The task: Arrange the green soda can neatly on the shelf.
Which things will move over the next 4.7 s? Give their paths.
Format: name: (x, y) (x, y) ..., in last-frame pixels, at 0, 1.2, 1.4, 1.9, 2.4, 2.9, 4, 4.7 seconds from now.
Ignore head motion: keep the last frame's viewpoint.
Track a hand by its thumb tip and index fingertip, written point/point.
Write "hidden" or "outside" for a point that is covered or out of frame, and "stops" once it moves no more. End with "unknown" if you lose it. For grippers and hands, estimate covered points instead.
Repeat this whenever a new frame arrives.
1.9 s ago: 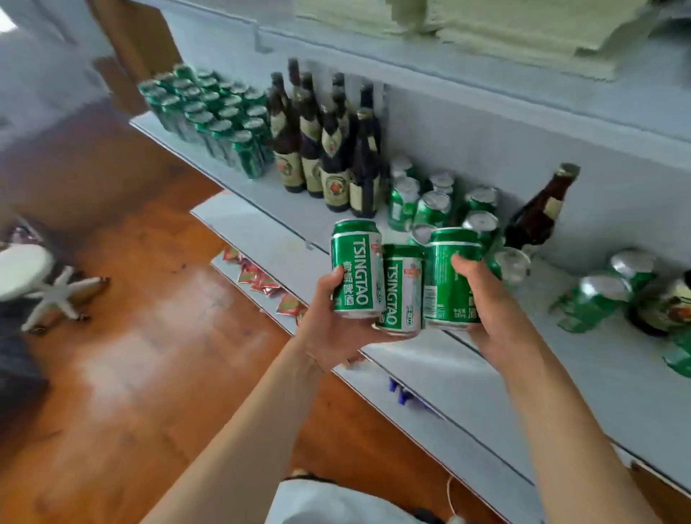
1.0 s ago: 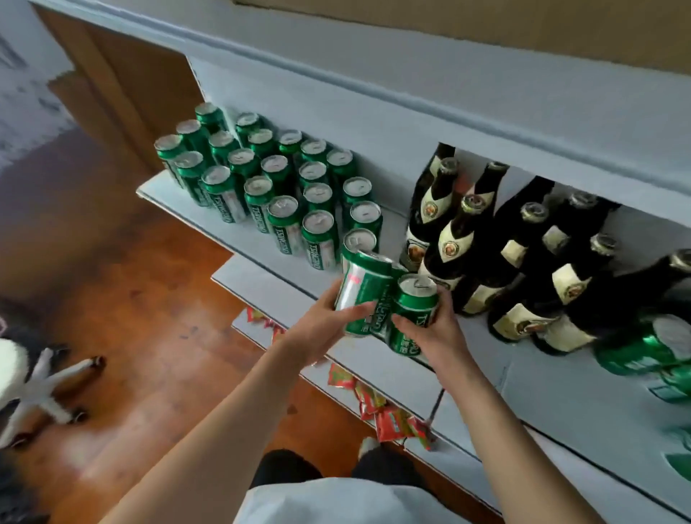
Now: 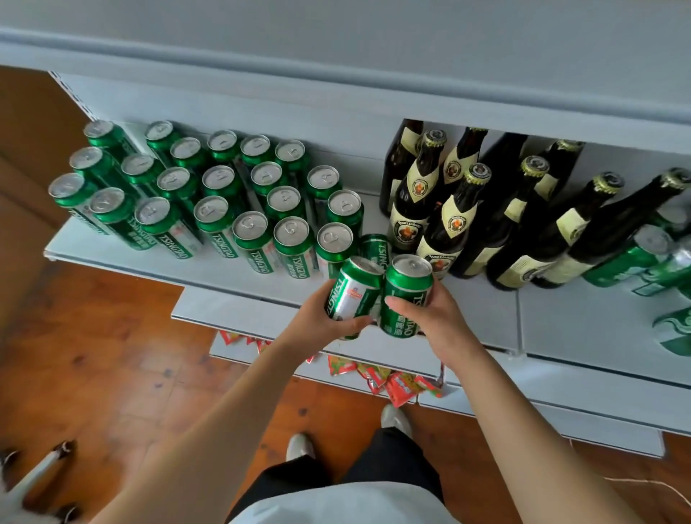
green Tsingtao can: (354, 292) (68, 260) (46, 239) (80, 205) (73, 207) stops
green Tsingtao can: (374, 252) (374, 252) (374, 252) (374, 252) (374, 252) (374, 252) (368, 238) (368, 231)
green Tsingtao can: (406, 294) (165, 255) (140, 245) (171, 239) (335, 138) (350, 168) (359, 174) (359, 174)
left hand: (369, 320)/(358, 293) (107, 268)/(66, 250) (83, 246)/(43, 233) (114, 223)/(75, 200) (245, 230)/(244, 201) (349, 274)/(351, 228) (335, 255)/(323, 215) (441, 285)/(435, 229)
right hand: (384, 305)/(393, 274) (138, 276)/(163, 230) (114, 264)/(135, 217) (138, 253)/(175, 212) (317, 133)/(338, 137) (367, 152)/(365, 149) (367, 257)/(382, 210) (519, 333)/(571, 306)

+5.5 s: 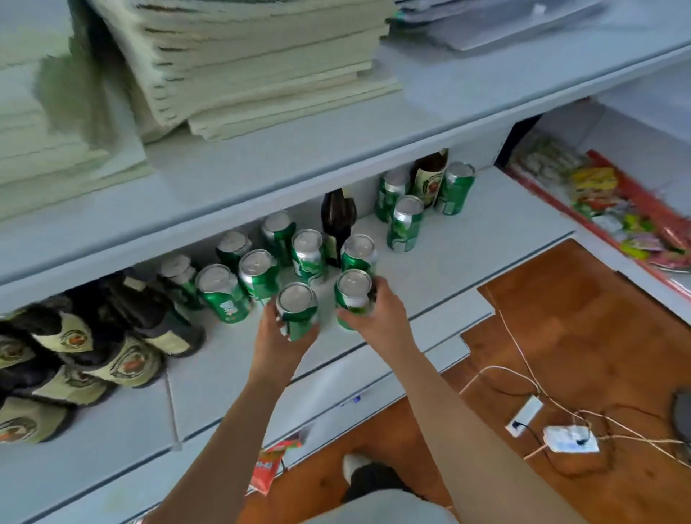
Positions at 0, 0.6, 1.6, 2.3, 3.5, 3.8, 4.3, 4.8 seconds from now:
green soda can: (297, 310) (473, 257) (501, 200) stops
green soda can: (354, 297) (513, 230) (507, 168) stops
green soda can: (405, 223) (405, 223) (420, 232) (471, 243) (468, 226) stops
green soda can: (391, 194) (391, 194) (400, 186) (461, 208) (473, 194) stops
green soda can: (358, 256) (358, 256) (358, 256) (358, 256) (421, 222) stops
green soda can: (309, 255) (309, 255) (309, 255) (309, 255) (309, 255) (309, 255) (312, 265) (316, 275)
green soda can: (222, 292) (222, 292) (222, 292) (222, 292) (222, 292) (222, 292) (238, 307) (253, 322)
left hand: (319, 326)/(290, 296) (487, 277)/(462, 242) (431, 189)/(392, 165) (475, 208)/(455, 186) (443, 224)/(412, 202) (386, 268)/(360, 248) (275, 277)/(231, 248) (284, 285)/(252, 253)
right hand: (337, 312)/(364, 281) (492, 240)/(515, 219) (456, 185)/(458, 159) (505, 157)/(495, 150) (472, 183)/(463, 169) (453, 196)/(449, 173) (295, 259)/(284, 226) (309, 285)/(310, 249)

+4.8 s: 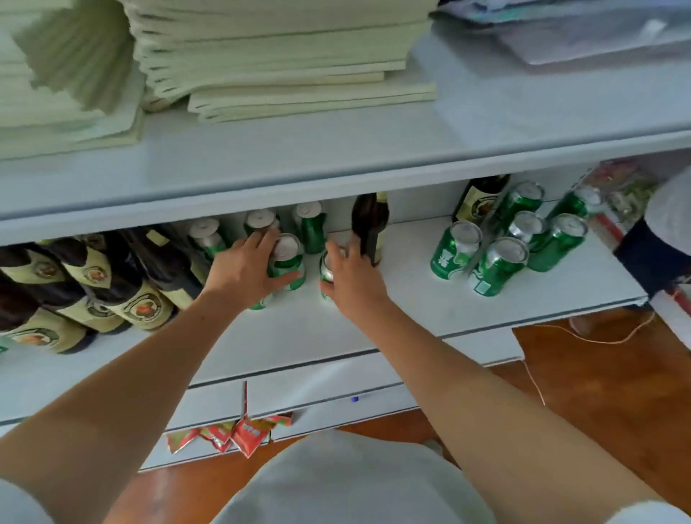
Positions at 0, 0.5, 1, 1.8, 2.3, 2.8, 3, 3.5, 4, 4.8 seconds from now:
green soda can: (330, 270) (503, 278) (594, 258) (595, 247) stops
green soda can: (286, 260) (408, 292) (484, 271) (480, 263) stops
green soda can: (259, 299) (382, 330) (458, 306) (447, 273) stops
green soda can: (310, 226) (310, 226) (310, 226) (310, 226) (305, 213) (346, 288) (435, 234) (419, 207) (423, 215) (423, 215)
green soda can: (261, 225) (261, 225) (261, 225) (261, 225) (270, 233) (293, 279) (346, 292) (392, 279) (408, 267) (408, 267)
green soda can: (208, 238) (208, 238) (208, 238) (208, 238) (208, 238) (208, 238) (208, 238) (208, 238) (208, 238) (274, 243)
left hand: (296, 272)/(275, 233) (420, 304)/(400, 266) (501, 279)/(477, 246) (371, 265)/(358, 244) (274, 234)/(239, 209) (311, 288)/(285, 261) (360, 305)/(338, 271) (408, 292)/(382, 263) (372, 280)/(345, 259) (288, 246)/(257, 205)
right hand: (321, 279)/(331, 244) (488, 273)/(531, 252) (582, 258)/(610, 230) (476, 222)/(480, 188) (293, 232)/(296, 201) (340, 300)/(346, 257) (429, 244)/(452, 207) (412, 211)/(419, 192) (418, 177)/(421, 176) (384, 245)/(396, 214)

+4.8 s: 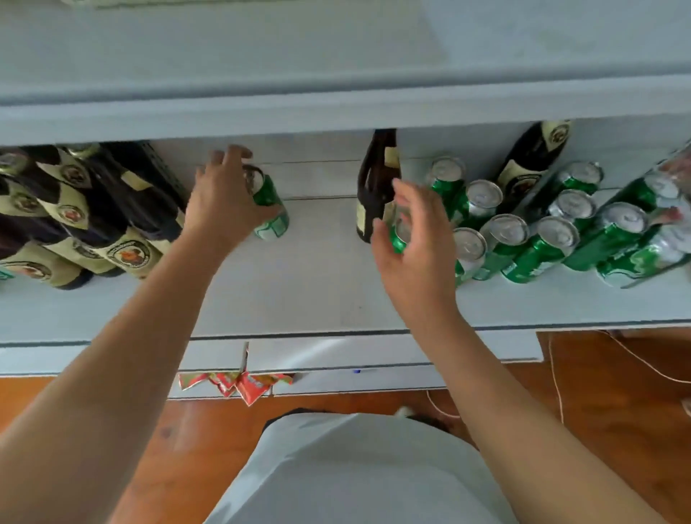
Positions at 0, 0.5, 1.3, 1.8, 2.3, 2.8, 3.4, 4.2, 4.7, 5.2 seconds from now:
green soda can: (265, 202) (568, 281) (580, 271) (580, 271) (580, 271) (580, 271) (580, 271) (580, 271) hidden hidden
brown beer bottle: (377, 189) (377, 189) (374, 182) (242, 207) (215, 180) (202, 184) stops
brown beer bottle: (530, 164) (530, 164) (530, 164) (530, 164) (530, 164) (530, 164) (528, 168) (432, 214) (238, 216) (233, 205)
left hand: (280, 208)/(249, 157) (497, 195)/(485, 159) (406, 179)/(369, 159) (266, 216)/(233, 197) (174, 255)/(157, 258) (279, 229)/(266, 212) (455, 196)/(450, 179) (394, 181)/(395, 195) (247, 278)/(238, 241) (240, 282)/(214, 255)
right hand: (378, 218)/(400, 182) (536, 288)/(585, 267) (619, 229)/(682, 207) (234, 202)/(271, 139) (177, 180)/(209, 160) (307, 149)/(327, 150) (540, 117)/(549, 126) (439, 255)/(448, 203) (205, 216)/(226, 205) (220, 201)/(252, 170)

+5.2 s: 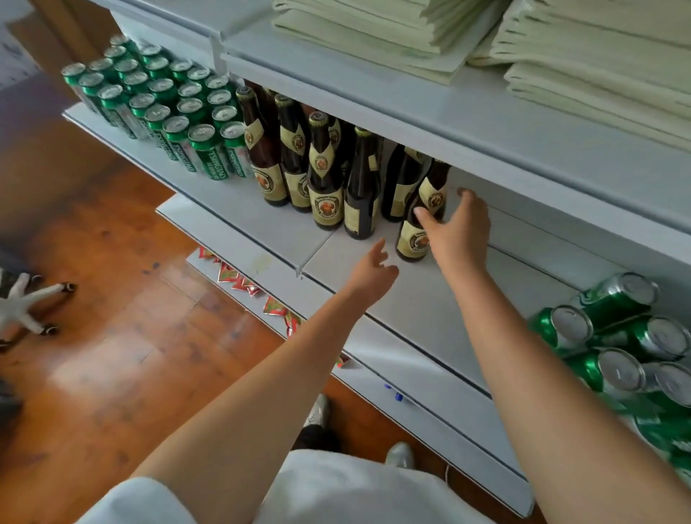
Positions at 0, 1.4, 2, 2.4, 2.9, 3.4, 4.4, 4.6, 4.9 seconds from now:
green Tsingtao can: (81, 86) (81, 86) (78, 74) (95, 58) (96, 50) stops
green Tsingtao can: hidden (124, 67) (124, 67) (124, 67) (122, 66) (136, 57) (135, 47) stops
green Tsingtao can: hidden (111, 103) (111, 103) (111, 103) (111, 103) (111, 103) (104, 98) (97, 89) (94, 81)
green Tsingtao can: hidden hidden hidden hidden hidden hidden (86, 52) (86, 52) (104, 65)
left hand: (394, 274)/(384, 241) (13, 95)/(6, 81) (85, 86)/(90, 71) (102, 72)/(104, 53) (98, 73)/(91, 46) (86, 69)/(87, 52) (81, 81)/(95, 69) (82, 100)/(99, 80) (87, 87)/(92, 73)
right hand: (422, 208)/(457, 196) (39, 52)/(64, 32) (86, 51)/(116, 52) (112, 47)/(134, 44) (102, 59)/(127, 55) (125, 46)/(145, 41) (81, 92)/(104, 83) (68, 80)/(89, 72) (100, 65)/(123, 60)

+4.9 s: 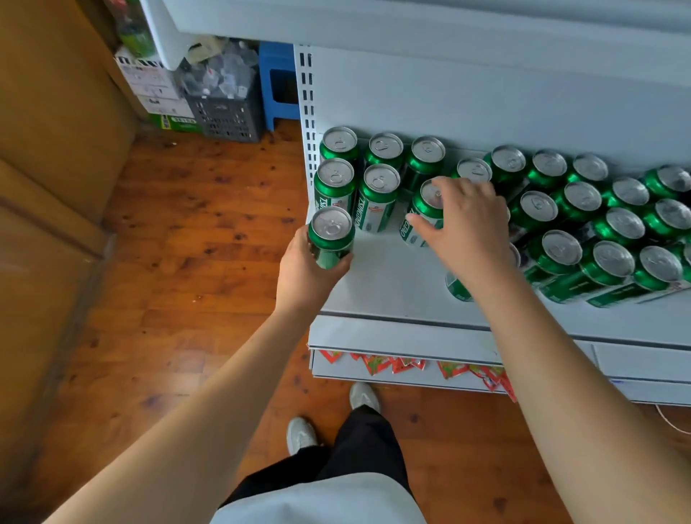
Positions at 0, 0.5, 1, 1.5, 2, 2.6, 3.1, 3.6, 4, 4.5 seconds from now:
green Tsingtao can: (330, 237) (328, 223) (327, 225) (338, 251) stops
green Tsingtao can: (424, 211) (429, 215) (370, 240) (375, 246) stops
green Tsingtao can: (466, 281) (466, 281) (466, 281) (466, 259) (429, 199) (432, 206) stops
green Tsingtao can: (485, 219) (485, 219) (485, 219) (485, 219) (485, 219) (434, 240) (416, 240) stops
green Tsingtao can: (472, 174) (472, 174) (472, 174) (472, 174) (472, 174) (472, 174) (471, 194) (465, 176) (470, 165) (470, 165)
green Tsingtao can: (552, 257) (552, 257) (552, 257) (552, 257) (552, 257) (552, 257) (548, 260) (481, 245) (467, 218) (460, 205)
left hand: (354, 256)/(322, 225) (349, 246)/(323, 213) (345, 255)/(325, 222) (366, 256)/(364, 241) (390, 209)/(383, 176) (392, 210)/(393, 176) (489, 194)/(481, 144) (470, 194)/(476, 149) (465, 165)/(476, 123) (373, 180)/(327, 166)
right hand: (409, 213)/(437, 188) (438, 226)/(423, 175) (362, 255)/(378, 204) (439, 267)/(480, 242) (418, 203)/(449, 168) (420, 241)/(455, 213) (525, 259)/(588, 248) (463, 247)/(501, 223) (455, 232)/(498, 203) (456, 224)/(482, 202)

